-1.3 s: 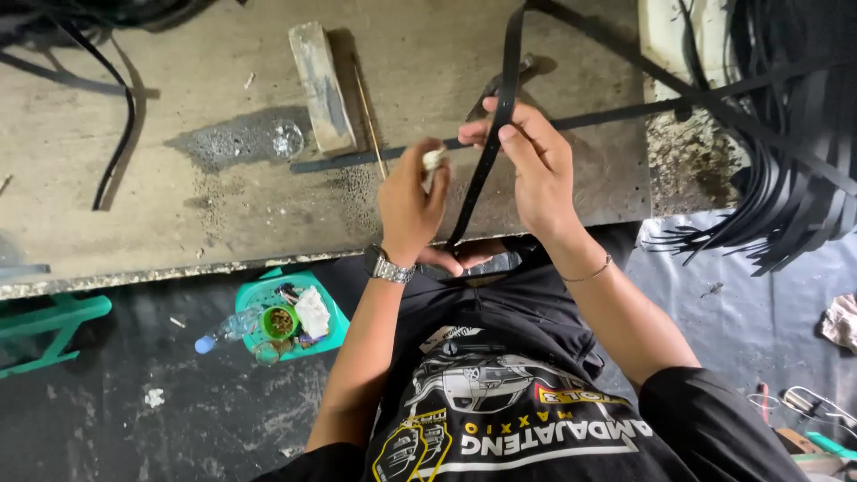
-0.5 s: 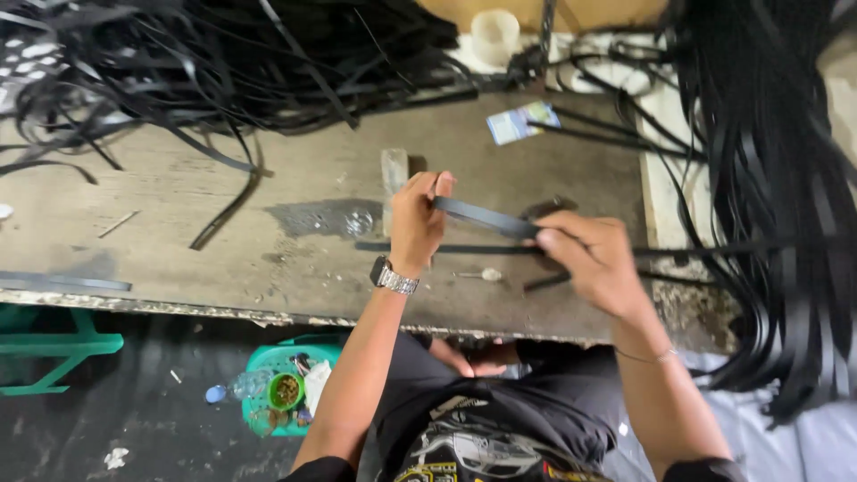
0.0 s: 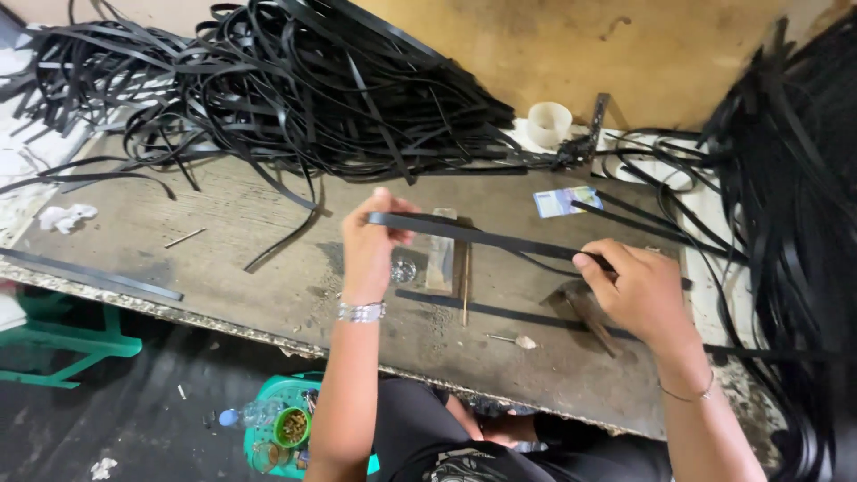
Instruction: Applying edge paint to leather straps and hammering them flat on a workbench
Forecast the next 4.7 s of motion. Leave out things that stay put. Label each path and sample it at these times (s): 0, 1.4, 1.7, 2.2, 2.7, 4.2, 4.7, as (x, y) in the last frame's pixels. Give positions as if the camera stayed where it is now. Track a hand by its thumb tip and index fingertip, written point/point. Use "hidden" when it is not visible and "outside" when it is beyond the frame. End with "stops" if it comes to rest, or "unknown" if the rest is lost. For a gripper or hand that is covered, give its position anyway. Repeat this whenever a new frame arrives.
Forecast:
metal punch with white wrapped grip: (516, 340) (516, 340) (516, 340) (524, 337) (526, 337) (512, 302) (512, 301)
hammer with wooden handle: (584, 313) (584, 313) (590, 292) (588, 281) stops
left hand: (386, 191)/(409, 208) (501, 320)/(513, 314) (519, 352)/(531, 349) (517, 347)/(530, 343) (513, 334)/(519, 327) (503, 304)/(513, 292) (503, 303)/(511, 290)
right hand: (583, 259)/(587, 260) (527, 319)/(527, 307) (583, 337)/(582, 312) (585, 301)/(579, 285) stops

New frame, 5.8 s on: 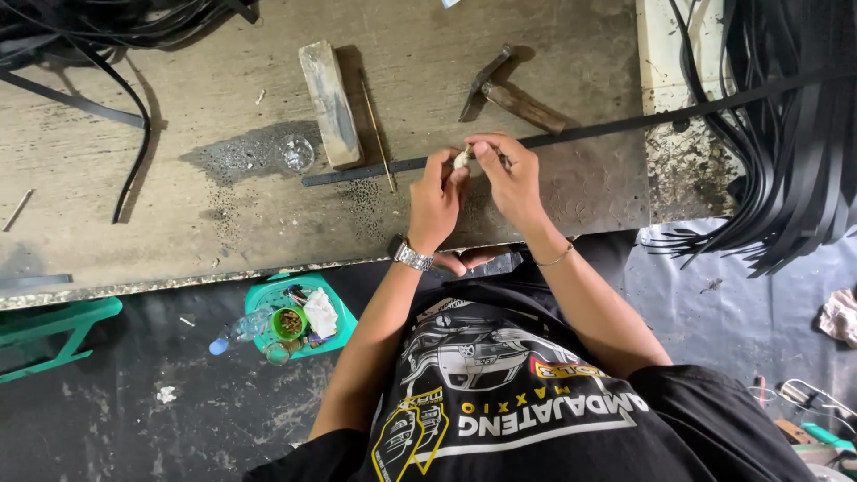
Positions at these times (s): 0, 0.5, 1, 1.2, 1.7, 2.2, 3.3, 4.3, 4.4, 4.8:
left hand: (459, 167)/(456, 155) (455, 170)/(458, 165) (451, 166)/(449, 165) (460, 168)/(455, 165) (464, 171)/(454, 165) (439, 170)/(455, 165) (454, 174)/(469, 174) (453, 169)/(472, 175) (451, 170)/(469, 175) (449, 170)/(460, 158)
right hand: (482, 145)/(468, 141) (459, 152)/(454, 155) (455, 157)/(447, 155) (464, 153)/(457, 140) (467, 155)/(461, 152) (466, 156)/(460, 147) (483, 158)/(481, 164) (466, 161)/(471, 158) (471, 159)/(470, 159) (457, 166)/(462, 162)

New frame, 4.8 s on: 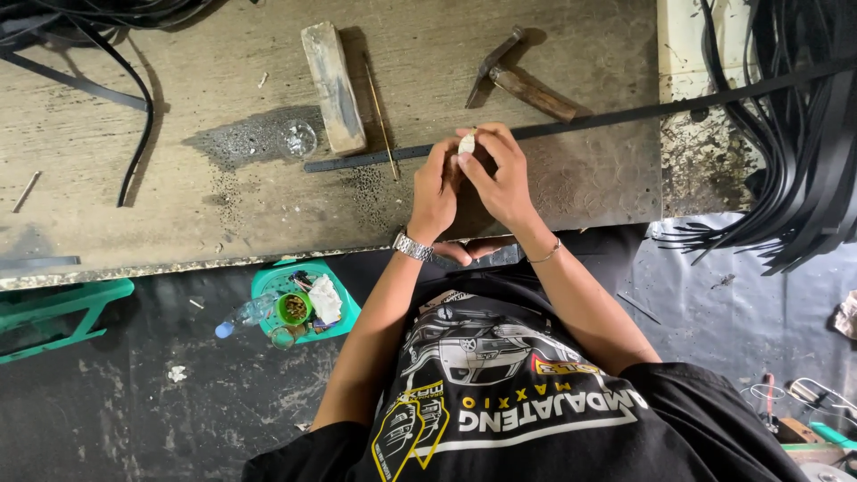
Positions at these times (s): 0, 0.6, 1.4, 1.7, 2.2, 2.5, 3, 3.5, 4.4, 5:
metal punch with white wrapped grip: (466, 146) (479, 146) (482, 130) (488, 135) (476, 131) (485, 132) (480, 131) (483, 133) (406, 117) (381, 133)
left hand: (453, 158)/(465, 144) (461, 159)/(471, 161) (469, 164)/(479, 167) (475, 171)/(478, 174) (469, 165)/(479, 176) (477, 168)/(482, 179) (471, 164)/(481, 179) (481, 169)/(480, 181) (383, 174)/(386, 168) (366, 178)/(374, 172)
right hand: (461, 153)/(466, 149) (469, 147)/(470, 144) (477, 144)/(472, 150) (485, 139)/(475, 152) (477, 143)/(469, 154) (488, 136)/(483, 151) (486, 138)/(471, 149) (490, 138)/(477, 154) (402, 132)/(413, 138) (384, 142)/(398, 151)

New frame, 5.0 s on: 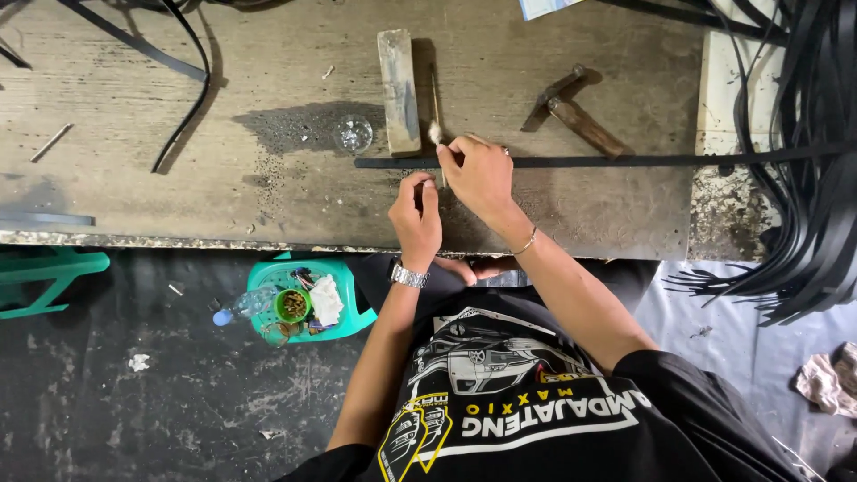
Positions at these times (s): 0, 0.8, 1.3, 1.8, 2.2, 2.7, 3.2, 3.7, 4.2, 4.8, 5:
black leather strap: hidden hidden hidden hidden hidden (790, 240) (780, 260) (775, 238) (690, 211) (596, 179) (581, 191)
left hand: (423, 181)/(429, 178) (560, 198)/(555, 196) (683, 212)/(678, 211) (793, 276)/(797, 274) (788, 273)/(786, 274) (772, 259)/(768, 262) (773, 253)/(766, 260) (741, 258)/(722, 264) (576, 273)/(569, 226) (489, 204)/(486, 208) (485, 203)/(487, 209)
right hand: (442, 151)/(452, 161) (574, 183)/(556, 184) (695, 218)/(688, 214) (825, 279)/(824, 272) (850, 301)/outside (765, 278)/(767, 276) (749, 285)/(741, 280) (759, 268)/(736, 264) (709, 199)/(702, 213) (614, 180)/(609, 164) (591, 180)/(590, 181)

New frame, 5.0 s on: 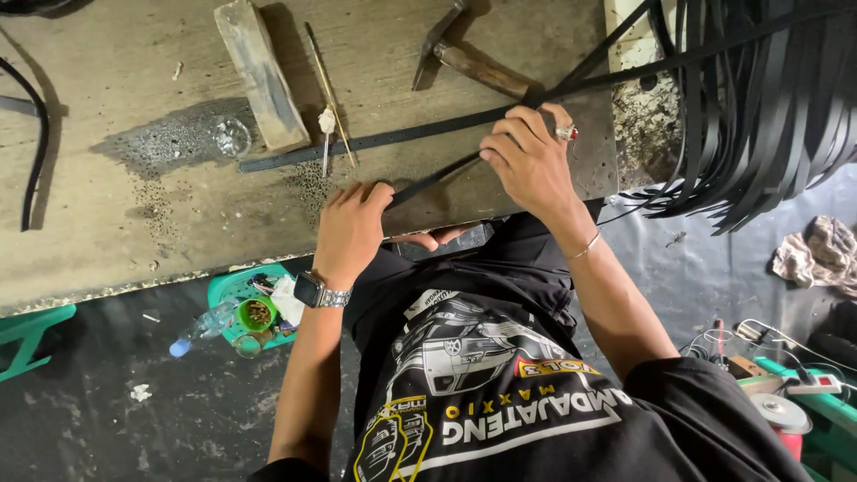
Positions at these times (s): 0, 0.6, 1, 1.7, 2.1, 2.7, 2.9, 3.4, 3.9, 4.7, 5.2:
black leather strap: (569, 88) (569, 88) (569, 88) (569, 88) (569, 88) (569, 88) (555, 104) (563, 126) (565, 131) stops
black leather strap: (475, 158) (540, 162) (524, 151) (522, 158) (548, 162) (548, 151) (543, 153) (547, 158) stops
left hand: (381, 194)/(388, 198) (322, 188)/(325, 190) (401, 190)/(397, 177) (333, 180)/(325, 170) (361, 184)/(360, 181) (369, 184)/(369, 179) (369, 184)/(367, 178) (369, 183)/(366, 180) (368, 183)/(358, 182) (331, 183)/(324, 173) (326, 191)/(318, 183)
right hand: (480, 146)/(483, 146) (557, 137)/(583, 161) (526, 125)/(554, 131) (399, 163)/(399, 149) (446, 163)/(444, 162) (425, 139)/(426, 124) (423, 141)/(424, 133) (434, 165)/(437, 164) (435, 167)/(436, 163) (457, 168)/(451, 163) (454, 163)/(448, 158)

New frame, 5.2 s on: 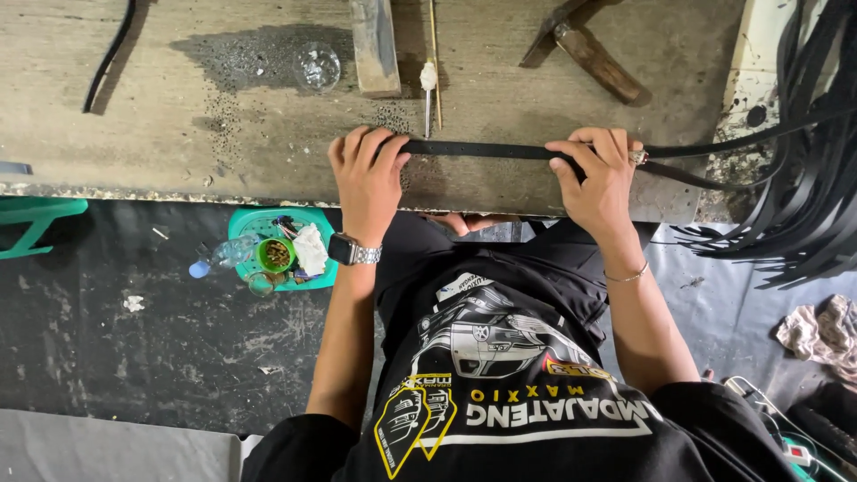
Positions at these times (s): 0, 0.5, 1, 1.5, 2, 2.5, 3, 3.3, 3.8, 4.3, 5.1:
black leather strap: (667, 153) (662, 154) (647, 150) (645, 146) (647, 146) (650, 146) (634, 146) (634, 145) (636, 145) (634, 147) (629, 147)
black leather strap: (664, 171) (658, 173) (641, 169) (639, 165) (641, 165) (644, 167) (634, 168) (632, 167) (627, 168) (625, 171) (620, 170)
thin wooden paintbrush: (437, 62) (437, 62) (437, 62) (437, 62) (437, 62) (437, 62) (437, 62) (442, 49) (436, 57) (478, 105) (470, 137)
left hand: (410, 149)/(405, 139) (443, 149)/(444, 141) (439, 148)/(444, 141) (437, 147)/(441, 139) (435, 147)/(441, 140) (427, 150)/(432, 130) (413, 150)/(426, 129) (413, 150)/(426, 133) (422, 147)/(428, 135) stops
right hand: (552, 155)/(548, 148) (543, 160)/(545, 146) (490, 152)/(488, 142) (486, 150)/(488, 139) (488, 148)/(488, 138) (490, 150)/(489, 141) (458, 86)/(460, 97) (449, 80)/(457, 90) (467, 119)/(463, 110) (438, 132)/(438, 127) (441, 145)/(438, 140)

